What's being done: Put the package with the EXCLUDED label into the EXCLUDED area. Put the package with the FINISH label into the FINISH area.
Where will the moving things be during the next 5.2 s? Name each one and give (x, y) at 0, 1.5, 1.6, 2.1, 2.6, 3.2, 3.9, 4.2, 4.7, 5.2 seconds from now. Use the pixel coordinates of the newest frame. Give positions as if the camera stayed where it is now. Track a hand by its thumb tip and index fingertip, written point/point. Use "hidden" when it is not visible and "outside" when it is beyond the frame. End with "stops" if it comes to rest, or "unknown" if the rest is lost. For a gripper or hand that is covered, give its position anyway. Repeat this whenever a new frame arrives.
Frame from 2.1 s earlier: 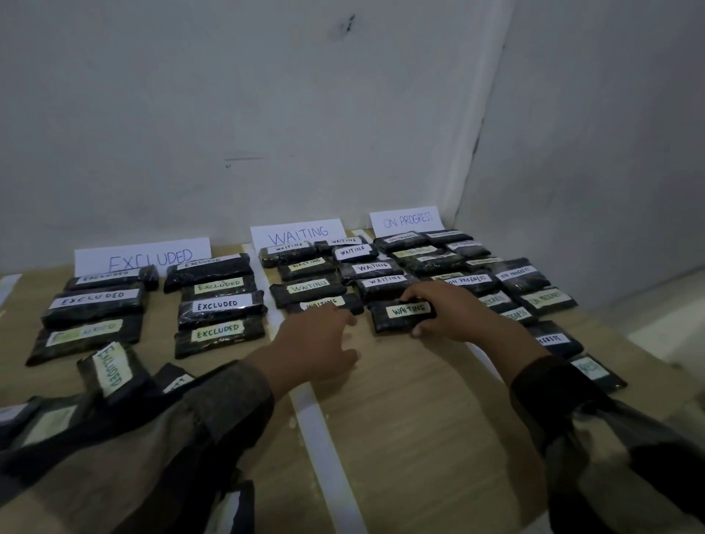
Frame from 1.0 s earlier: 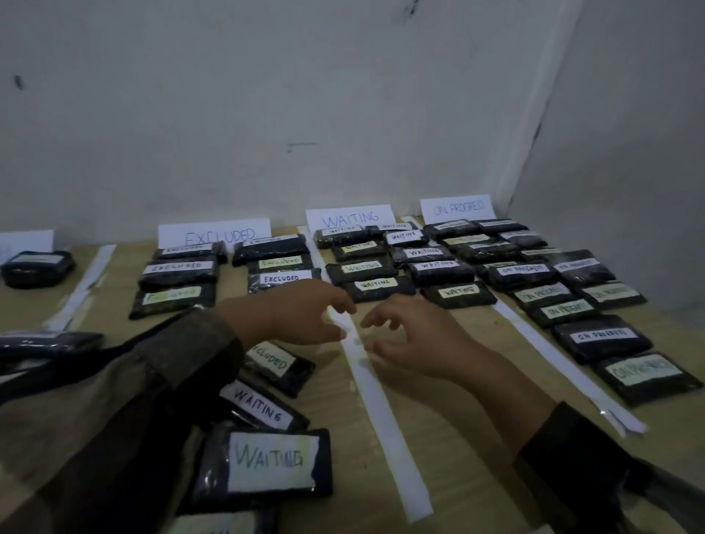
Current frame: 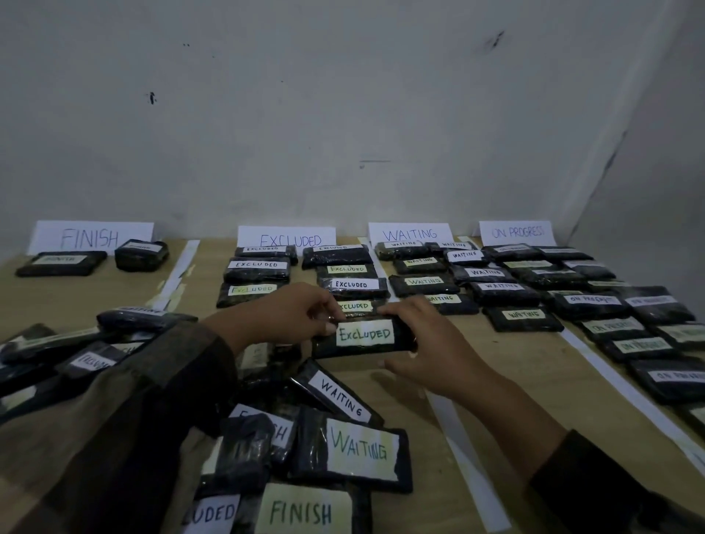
black package with pale green EXCLUDED label: (365, 336) (380, 329) (380, 329) hidden hidden hidden hidden hidden hidden hidden
black package with pale green EXCLUDED label: hidden (266, 318) (249, 316) (216, 323) (210, 297) (241, 311) hidden hidden hidden hidden
black package with white FINISH label: hidden hidden hidden hidden (199, 341) (199, 341) (195, 341) (195, 339) (147, 324) (78, 279)
left hand: (335, 326)/(344, 320) (228, 316)/(233, 291) (223, 311)/(223, 280) (194, 321)/(201, 304) (183, 287)/(187, 275) (189, 308)/(191, 281) (166, 312)/(168, 290) (158, 326)/(163, 297) (118, 312)/(124, 302) (23, 285)/(28, 264)
right hand: (378, 361)/(375, 308) (273, 335)/(285, 307) (264, 333)/(263, 304) (226, 330)/(211, 294) (214, 326)/(208, 271) (246, 321)/(244, 295) (195, 341)/(218, 333) (197, 359)/(199, 318) (151, 350)/(148, 294) (85, 308)/(94, 263)

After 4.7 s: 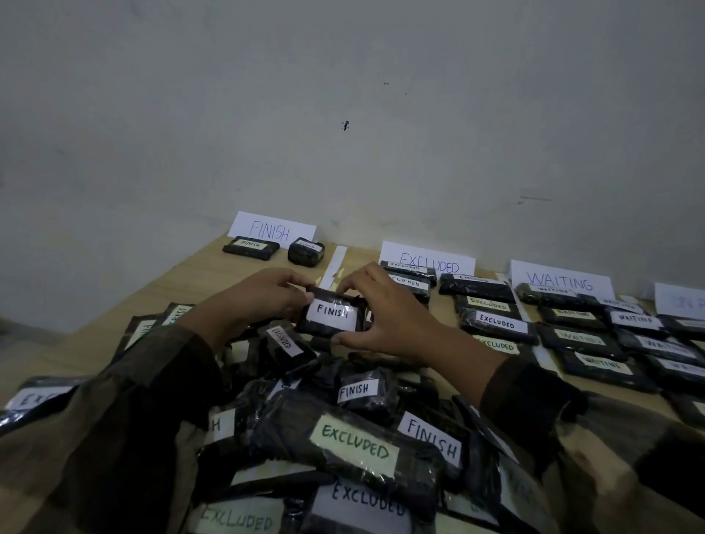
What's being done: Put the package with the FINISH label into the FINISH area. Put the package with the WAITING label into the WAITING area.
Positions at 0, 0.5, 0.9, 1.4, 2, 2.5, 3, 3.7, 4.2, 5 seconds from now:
black package with white FINISH label: (333, 315) (288, 267) (251, 255) (226, 255) stops
flat black package with white FINISH label: hidden hidden hidden hidden hidden (224, 288) (247, 272) (290, 265) (289, 269) (293, 271)
black package with white WAITING label: hidden (315, 308) (315, 308) (315, 308) (315, 308) (315, 308) (315, 308) (315, 308) (315, 308) (327, 276)
left hand: (311, 299)/(315, 292) (249, 262)/(252, 247) (218, 270)/(214, 250) (214, 276)/(210, 259) (209, 284)/(213, 271) (212, 295)/(214, 283) (237, 260)/(239, 259) (255, 277)/(251, 258) (258, 280)/(259, 269) (295, 283)/(298, 252)
right hand: (333, 338)/(336, 290) (286, 290)/(296, 255) (249, 268)/(258, 244) (224, 267)/(236, 250) (246, 292)/(253, 295) (237, 296)/(247, 275) (264, 278)/(255, 246) (293, 277)/(306, 258) (294, 273)/(304, 264) (336, 287)/(337, 262)

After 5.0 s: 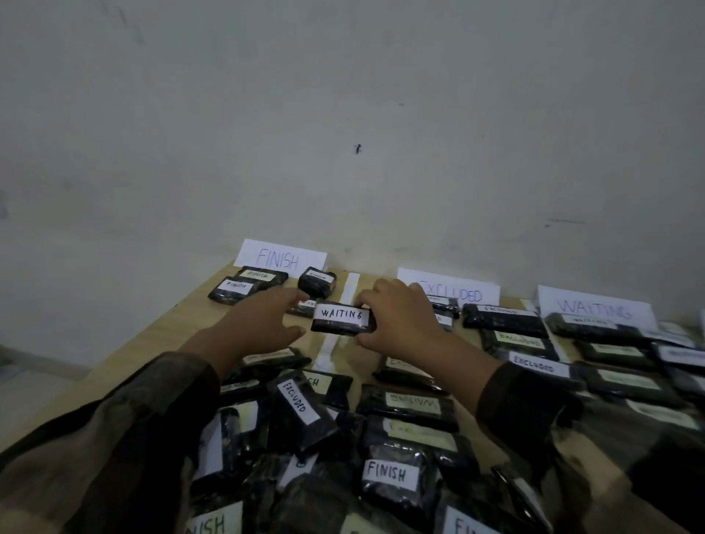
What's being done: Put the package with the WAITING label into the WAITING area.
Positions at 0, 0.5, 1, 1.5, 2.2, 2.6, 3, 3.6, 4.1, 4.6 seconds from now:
black package with white WAITING label: (343, 318) (521, 328) outside (693, 461) (697, 459) stops
black package with white WAITING label: hidden (548, 518) (548, 518) (548, 518) (548, 518) (534, 506) (583, 469) outside outside outside
left hand: (307, 326)/(310, 290) (463, 327)/(471, 293) (648, 396)/(658, 364) (648, 447)/(652, 409) (563, 411)/(570, 374) (541, 478)/(558, 433) (568, 453)/(567, 442) outside outside outside
right hand: (354, 331)/(353, 302) (531, 345)/(528, 300) outside outside/(700, 433) (612, 465)/(606, 439) (549, 530)/(537, 484) (601, 508)/(588, 442) outside outside outside

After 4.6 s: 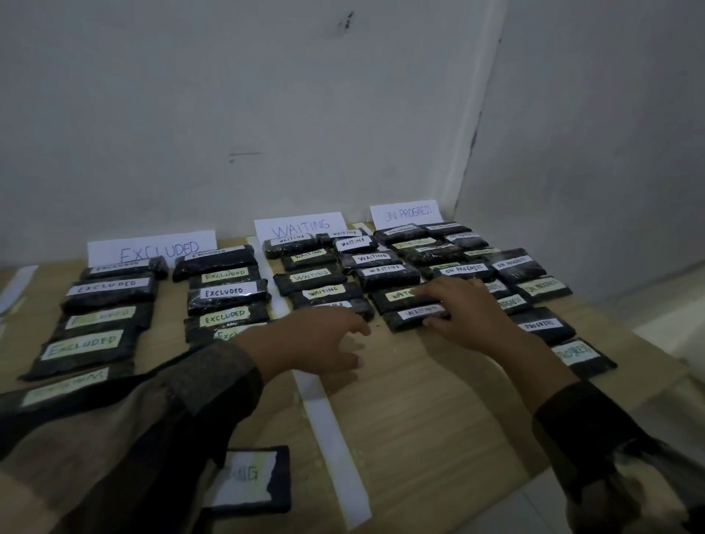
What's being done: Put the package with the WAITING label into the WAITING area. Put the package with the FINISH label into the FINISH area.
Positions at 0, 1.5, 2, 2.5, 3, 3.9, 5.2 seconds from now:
wide black package with large green WAITING label: (245, 480) (335, 340) (345, 334) (347, 340) stops
black package with yellow FINISH label: outside outside outside outside outside (108, 372) outside
left hand: (367, 358)/(374, 325) (287, 337)/(302, 316) (298, 349)/(309, 324) (225, 363)/(241, 333) (121, 461)/(151, 413) (10, 400)/(33, 357) outside
right hand: (422, 318)/(411, 287) (345, 365)/(336, 309) (361, 348)/(350, 308) (277, 394)/(267, 355) outside/(111, 530) (84, 418)/(81, 341) outside

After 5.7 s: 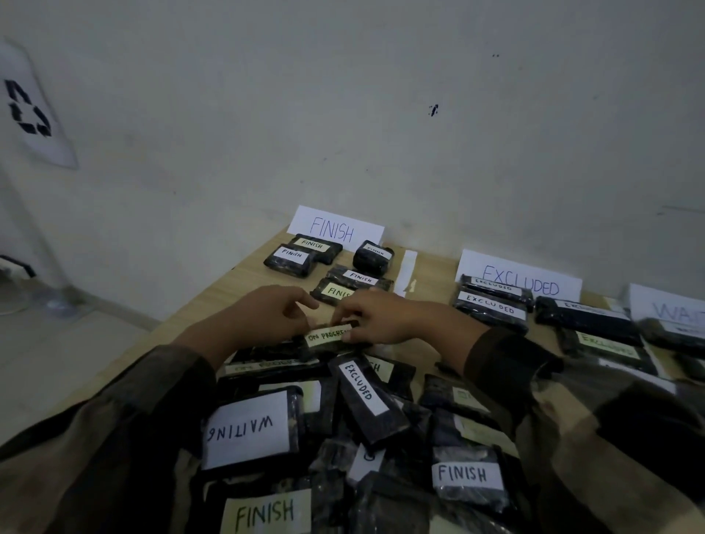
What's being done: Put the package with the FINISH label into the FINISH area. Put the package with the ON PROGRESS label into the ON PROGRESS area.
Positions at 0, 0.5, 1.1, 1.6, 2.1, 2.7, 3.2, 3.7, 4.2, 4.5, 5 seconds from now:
black package with yellow ON PROGRESS label: (331, 337) (384, 314) outside outside outside outside outside hidden hidden hidden hidden
left hand: (316, 323)/(318, 307) (360, 299)/(366, 289) (595, 350)/(604, 310) outside outside outside outside outside outside (632, 432)/(644, 378) (435, 401)/(446, 371)
right hand: (339, 336)/(332, 323) (393, 337)/(386, 283) outside outside outside unknown

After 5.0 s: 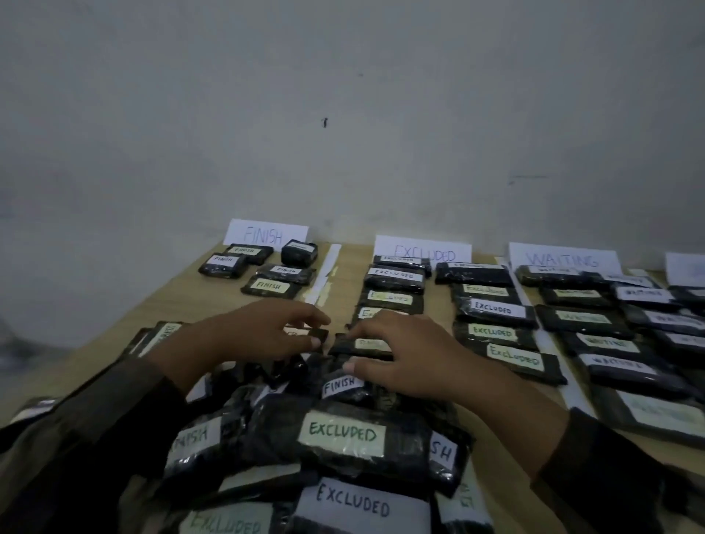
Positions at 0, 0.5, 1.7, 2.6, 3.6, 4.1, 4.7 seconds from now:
small black package with white FINISH label: (345, 386) (343, 380) (211, 266) (189, 274) (168, 275) hidden hidden
long black package with green ON PROGRESS label: (161, 337) (161, 337) (161, 337) (161, 337) (155, 324) (269, 273) (529, 280)
left hand: (321, 340)/(334, 320) (315, 363)/(328, 333) (185, 295)/(181, 275) (176, 304)/(175, 287) (151, 321)/(146, 313) (221, 250)/(232, 241) (442, 283)/(452, 258)
right hand: (340, 361)/(340, 330) (328, 380)/(327, 355) (207, 280)/(213, 254) (191, 288)/(198, 271) (164, 321)/(158, 277) (278, 295)/(270, 244) (530, 305)/(538, 251)

